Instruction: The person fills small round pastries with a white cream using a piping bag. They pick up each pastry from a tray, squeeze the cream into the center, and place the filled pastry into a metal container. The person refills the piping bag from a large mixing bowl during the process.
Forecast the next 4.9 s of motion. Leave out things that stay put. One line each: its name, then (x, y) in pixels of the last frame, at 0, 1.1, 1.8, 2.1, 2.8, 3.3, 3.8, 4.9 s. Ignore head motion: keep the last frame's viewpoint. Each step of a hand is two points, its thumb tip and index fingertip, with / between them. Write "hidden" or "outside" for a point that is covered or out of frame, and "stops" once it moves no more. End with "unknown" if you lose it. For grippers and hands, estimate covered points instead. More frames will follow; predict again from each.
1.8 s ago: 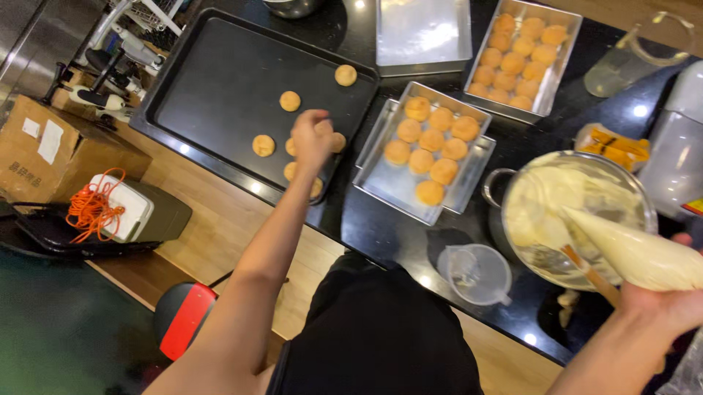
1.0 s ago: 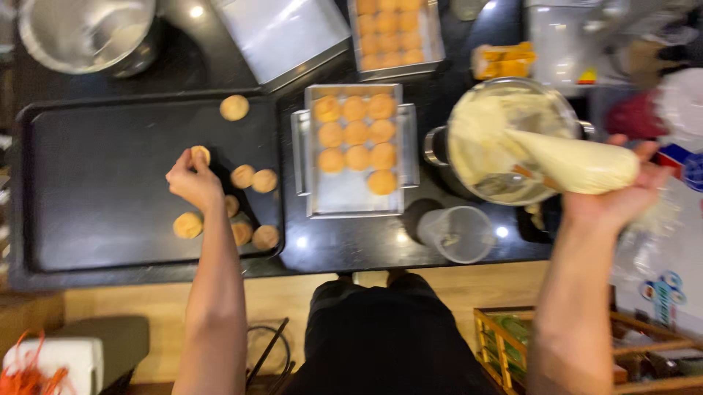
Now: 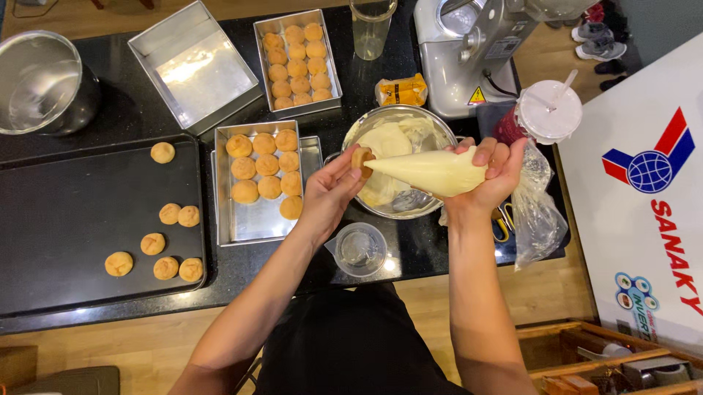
piping bag of cream: (437, 172) (427, 175) (432, 180) (437, 178) (452, 178) (468, 152) (439, 147) (380, 190)
small round pastry: (362, 161) (360, 171) (362, 176) (358, 177) (260, 210) (267, 213) stops
small round pastry: (191, 270) (191, 270) (191, 270) (191, 270) (191, 270) (191, 270) (188, 265) (293, 203)
left hand: (357, 171)/(359, 146) (359, 180)/(361, 156) (363, 184)/(362, 160) (353, 179)/(359, 165) (269, 217)/(254, 199) (194, 220)/(186, 216) (195, 265)/(181, 260) (284, 214)/(289, 185)
right hand: (528, 141)/(493, 177) (508, 139)/(485, 170) (518, 153)/(489, 177) (515, 164)/(490, 178) (530, 166)/(505, 179) (511, 144)/(493, 137) (477, 131)/(463, 129) (471, 144)/(437, 177)

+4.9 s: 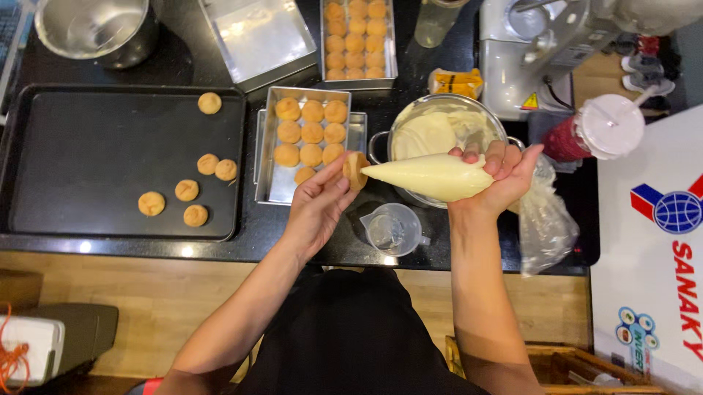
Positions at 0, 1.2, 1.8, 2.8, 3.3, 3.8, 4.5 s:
piping bag of cream: (437, 177) (451, 172) (454, 183) (463, 192) (470, 191) (482, 197) (495, 163)
small round pastry: (355, 170) (380, 167) (387, 171) (397, 180) (389, 175) (287, 189) hidden
left hand: (342, 179)/(350, 153) (377, 176)/(382, 151) (383, 179)/(389, 156) (394, 174)/(407, 172) (381, 169)/(393, 166) (288, 196)/(294, 175) (379, 179)/(371, 137)
right hand: (546, 147)/(504, 174) (545, 136)/(515, 170) (544, 150)/(518, 183) (555, 178)/(518, 199) (563, 193)/(531, 206) (575, 196)/(544, 215) (541, 123)/(527, 125)

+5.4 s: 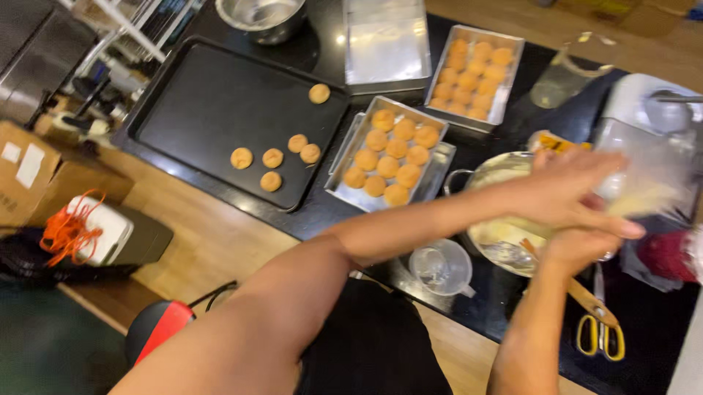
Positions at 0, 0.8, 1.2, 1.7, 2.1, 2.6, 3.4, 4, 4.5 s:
piping bag of cream: (626, 201) (588, 290) (596, 337) (629, 321) (597, 258) (601, 251) (587, 246) (590, 245) (578, 246)
small round pastry: (319, 93) (319, 93) (351, 83) (403, 103) (572, 214) (577, 215) (565, 217) (563, 219) (555, 218)
left hand: (618, 214)/(623, 158) (319, 102)/(312, 102) (346, 85)/(342, 78) (384, 108)/(384, 108) (518, 202)/(531, 187) (521, 214)/(528, 185) (518, 214)/(525, 189) (515, 213)/(523, 189) (511, 213)/(519, 193)
right hand: (611, 213)/(589, 192) (677, 337)/(644, 308) outside/(641, 389) outside/(687, 380) outside/(661, 302) outside/(679, 291) outside/(661, 281) outside/(660, 280) outside/(648, 278)

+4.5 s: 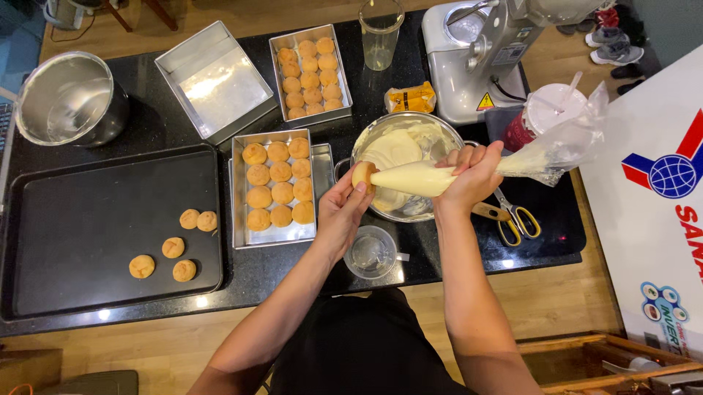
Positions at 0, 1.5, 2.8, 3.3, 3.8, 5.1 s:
piping bag of cream: (421, 179) (429, 192) (416, 196) stops
small round pastry: (258, 219) hidden hidden (255, 232) (253, 236) (249, 240)
small round pastry: (364, 177) (265, 222) (266, 229) hidden hidden (272, 227)
left hand: (361, 184)/(363, 163) (267, 217)/(273, 219) (276, 237)/(258, 221) (258, 217)/(255, 218) (254, 219)/(254, 225) (275, 210)/(281, 215)
right hand: (502, 140)/(475, 172) (505, 171)/(480, 190) (487, 174)/(467, 193) stops

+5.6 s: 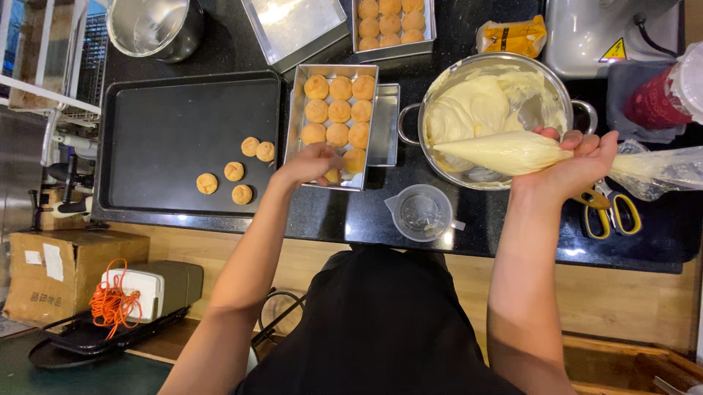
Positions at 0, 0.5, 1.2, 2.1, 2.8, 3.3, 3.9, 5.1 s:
piping bag of cream: (510, 151) (509, 148) (519, 132) (526, 138) (543, 156) (541, 142) (506, 110) (542, 149)
small round pastry: (330, 156) (330, 156) (330, 156) (335, 69) outside stops
small round pastry: (304, 175) (304, 175) (304, 175) (307, 78) outside stops
small round pastry: (332, 174) (337, 178) (335, 175) (338, 90) (351, 17) stops
rectangular metal tin of pastries: (332, 125) (332, 125) (330, 126) (346, 29) outside outside outside outside
left hand: (341, 162)/(337, 164) (346, 182)/(327, 164) (290, 132)/(281, 133) (307, 25)/(307, 37) outside outside/(325, 9) (393, 149)/(379, 112) (350, 123)/(335, 104)
right hand: (619, 140)/(582, 161) (619, 135)/(582, 154) (626, 115)/(590, 133) (637, 133)/(597, 151) (648, 160)/(599, 170) (660, 143)/(609, 159) (513, 88)/(511, 97) (621, 127)/(593, 130)

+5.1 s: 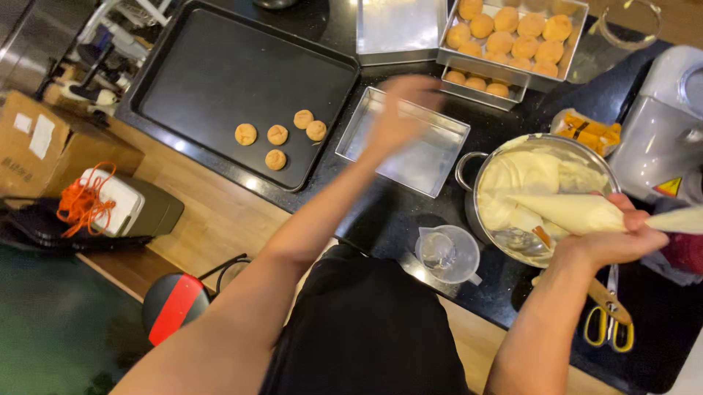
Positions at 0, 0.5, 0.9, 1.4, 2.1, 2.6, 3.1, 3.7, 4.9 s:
piping bag of cream: (577, 213) (582, 237) (588, 267) (608, 268) (593, 244) (582, 238) (579, 240) (580, 237) (581, 249)
small round pastry: (316, 131) (316, 131) (326, 110) (509, 164) (527, 191) (521, 192) (522, 197) (520, 194) (434, 150)
left hand: (432, 112)/(431, 88) (323, 120)/(318, 113) (330, 106)/(321, 97) (495, 160)/(509, 151) (514, 189)/(528, 179) (511, 191)/(525, 181) (513, 194)/(527, 187) (512, 194)/(526, 187) (441, 158)/(444, 143)
right hand: (652, 222)/(627, 215) (693, 275)/(629, 250) (687, 314)/(619, 282) outside/(665, 307) outside/(655, 287) outside/(650, 283) outside/(645, 284) (702, 282)/(639, 279) (701, 302)/(643, 293)

